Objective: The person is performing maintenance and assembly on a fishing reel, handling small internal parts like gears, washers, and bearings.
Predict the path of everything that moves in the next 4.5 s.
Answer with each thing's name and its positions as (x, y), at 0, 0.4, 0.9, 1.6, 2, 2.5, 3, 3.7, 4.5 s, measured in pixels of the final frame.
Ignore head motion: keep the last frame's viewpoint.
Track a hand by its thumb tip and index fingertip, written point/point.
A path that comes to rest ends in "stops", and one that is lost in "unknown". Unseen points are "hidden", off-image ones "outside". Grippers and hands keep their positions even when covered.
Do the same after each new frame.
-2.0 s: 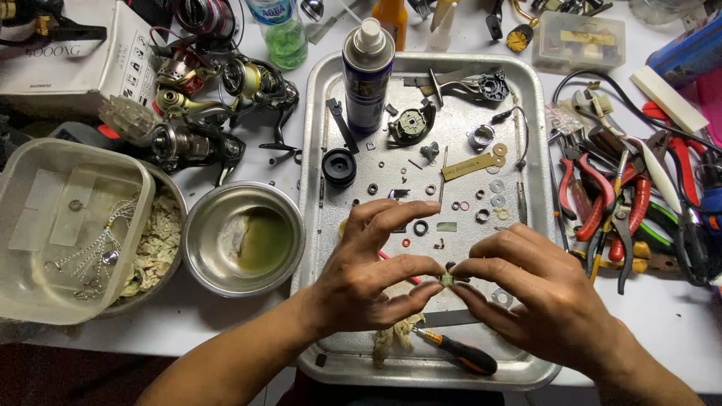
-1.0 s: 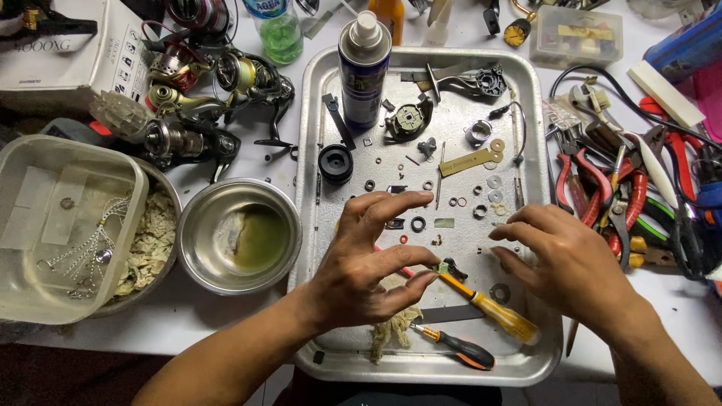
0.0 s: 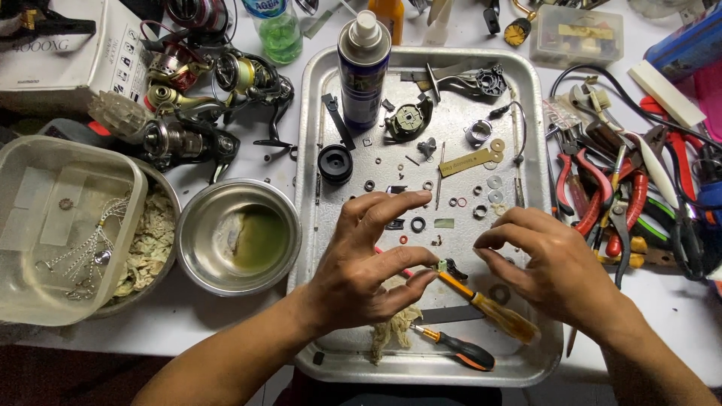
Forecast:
left hand: (437, 273)/(432, 259) (434, 261)/(421, 257) (430, 260)/(420, 256) (431, 263)/(420, 259) (433, 265)/(422, 261) (432, 267)/(425, 262) (432, 263)/(422, 259) (438, 272)/(430, 265) (436, 271)/(430, 262)
right hand: (478, 256)/(483, 247) (449, 268)/(450, 267) (446, 264)/(449, 263) (452, 267)/(458, 260) (452, 268)/(458, 261) (449, 266)/(456, 257) (447, 269)/(446, 252) (439, 275)/(440, 260) (440, 281)/(443, 252)

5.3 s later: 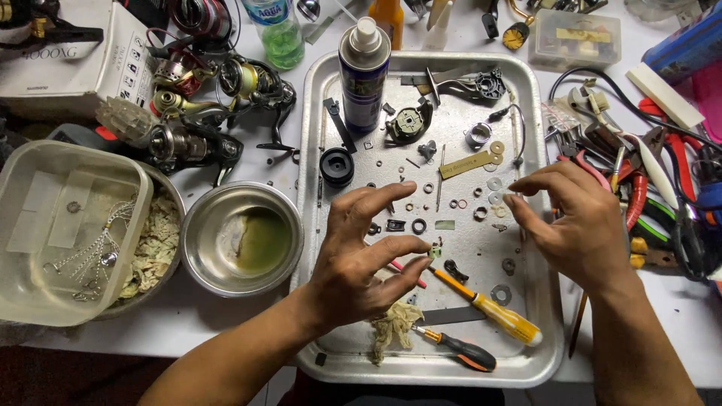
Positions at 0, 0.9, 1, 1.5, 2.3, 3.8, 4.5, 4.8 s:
silver metal sleeve ring: (479, 213) (481, 215) (480, 214) (480, 214) (481, 213) (454, 236) stops
right hand: (506, 203)/(517, 191) (483, 225)/(491, 211) (479, 225)/(487, 213) (458, 243)/(463, 228) (508, 199)/(519, 187) (453, 246)/(459, 221) (462, 233)/(467, 214) (455, 244)/(459, 221)

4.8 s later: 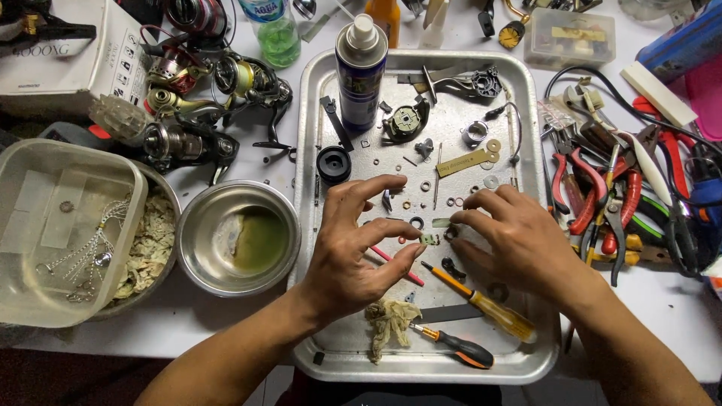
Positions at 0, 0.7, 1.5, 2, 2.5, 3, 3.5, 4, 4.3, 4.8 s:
small green-greased reel part: (429, 239) (427, 239) (428, 237) (429, 238) (429, 239) (424, 236) (424, 236) (454, 223) (459, 232) (456, 235)
silver metal sleeve ring: (450, 233) (486, 242) (485, 240) (465, 227) hidden hidden hidden hidden hidden hidden
right hand: (452, 242)/(455, 219) (497, 251)/(483, 240) (499, 246)/(480, 237) (465, 234)/(473, 215) (433, 249)/(450, 221) (426, 249)/(434, 235) (431, 252)/(429, 235) (457, 230)/(462, 215) (460, 237)/(464, 224) (458, 243)/(463, 228)

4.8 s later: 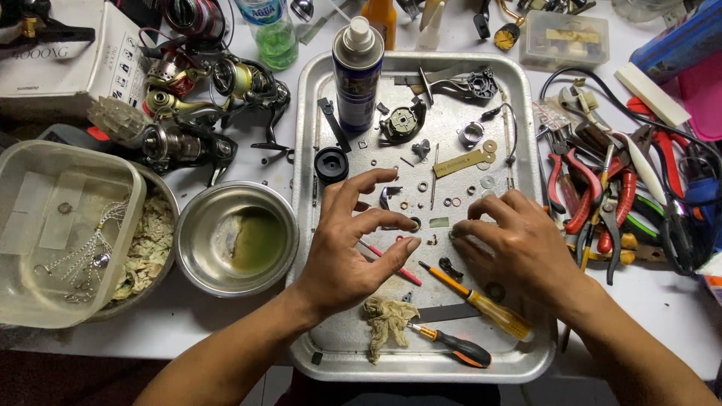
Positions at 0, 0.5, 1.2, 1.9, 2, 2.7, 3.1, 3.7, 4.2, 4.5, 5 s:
silver metal sleeve ring: hidden (467, 226) (456, 234) (455, 235) (455, 235) (452, 240) stops
left hand: (415, 244)/(413, 230) (413, 242)/(412, 228) (412, 235)/(413, 219) (412, 236)/(414, 217) (413, 234)/(414, 218) (411, 236)/(411, 220) (411, 237)/(412, 221) (412, 237)/(413, 221) (418, 244)/(416, 227) (436, 276)/(432, 244) (454, 248)/(443, 237)
right hand: (455, 242)/(460, 227) (474, 239)/(469, 208) (457, 244)/(464, 219) (453, 241)/(461, 221) (454, 239)/(460, 221) (473, 239)/(484, 220) (474, 255)/(476, 240) (474, 246)/(484, 238) (489, 236)/(488, 222) (495, 234)/(492, 224) (493, 233)/(489, 217)

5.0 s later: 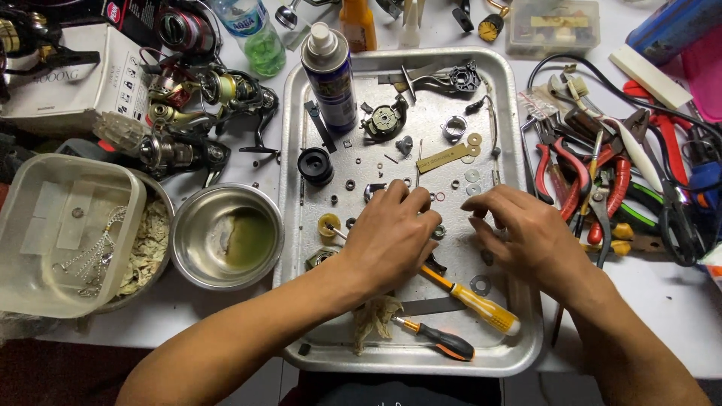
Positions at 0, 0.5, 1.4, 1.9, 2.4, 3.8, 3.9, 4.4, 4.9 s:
thin cream washer: hidden hidden (477, 202) (477, 205) (477, 209) (436, 226) (437, 224) (436, 226) (433, 229)
left hand: (435, 241)/(424, 229) (436, 234)/(434, 222) (434, 238)/(427, 223) (431, 235)/(425, 210) (426, 229)/(419, 208) (431, 241)/(428, 234) (431, 239)/(428, 231) (427, 234)/(426, 230) (423, 236)/(420, 233)
right hand: (472, 224)/(466, 208) (473, 220)/(467, 207) (489, 211)/(484, 193) (480, 206)/(494, 192) (480, 204)/(491, 191) (444, 223)/(433, 223) (448, 226)/(435, 222) (445, 222)/(432, 216) (440, 230)/(435, 221)

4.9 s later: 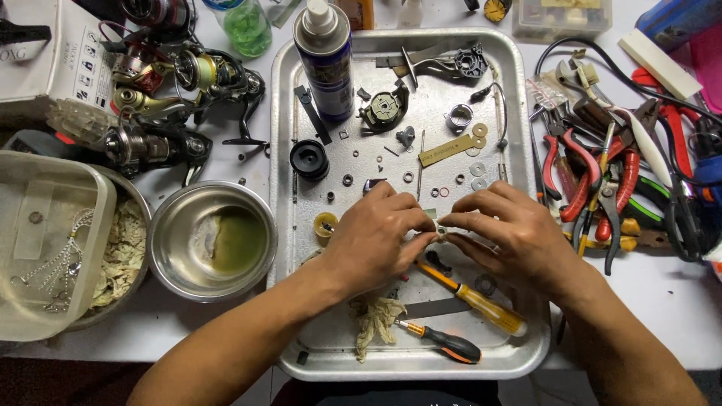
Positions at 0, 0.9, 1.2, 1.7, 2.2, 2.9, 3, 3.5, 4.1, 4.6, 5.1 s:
left hand: (429, 237)/(425, 234) (425, 239)/(421, 231) (425, 239)/(421, 229) (416, 253)/(436, 232) (416, 254)/(434, 228) (417, 228)/(412, 235) (425, 228)/(416, 236) (412, 226)/(416, 234) (436, 225)/(425, 235) (444, 231)/(434, 232) (444, 231)/(433, 235)
right hand: (448, 232)/(443, 223) (454, 241)/(443, 229) (456, 246)/(447, 226) (459, 218)/(458, 209) (480, 252)/(458, 226) (450, 245)/(440, 215) (448, 243)/(441, 223) (442, 252)/(458, 234) (468, 232)/(465, 217) (488, 258)/(462, 228) (484, 272)/(461, 238)

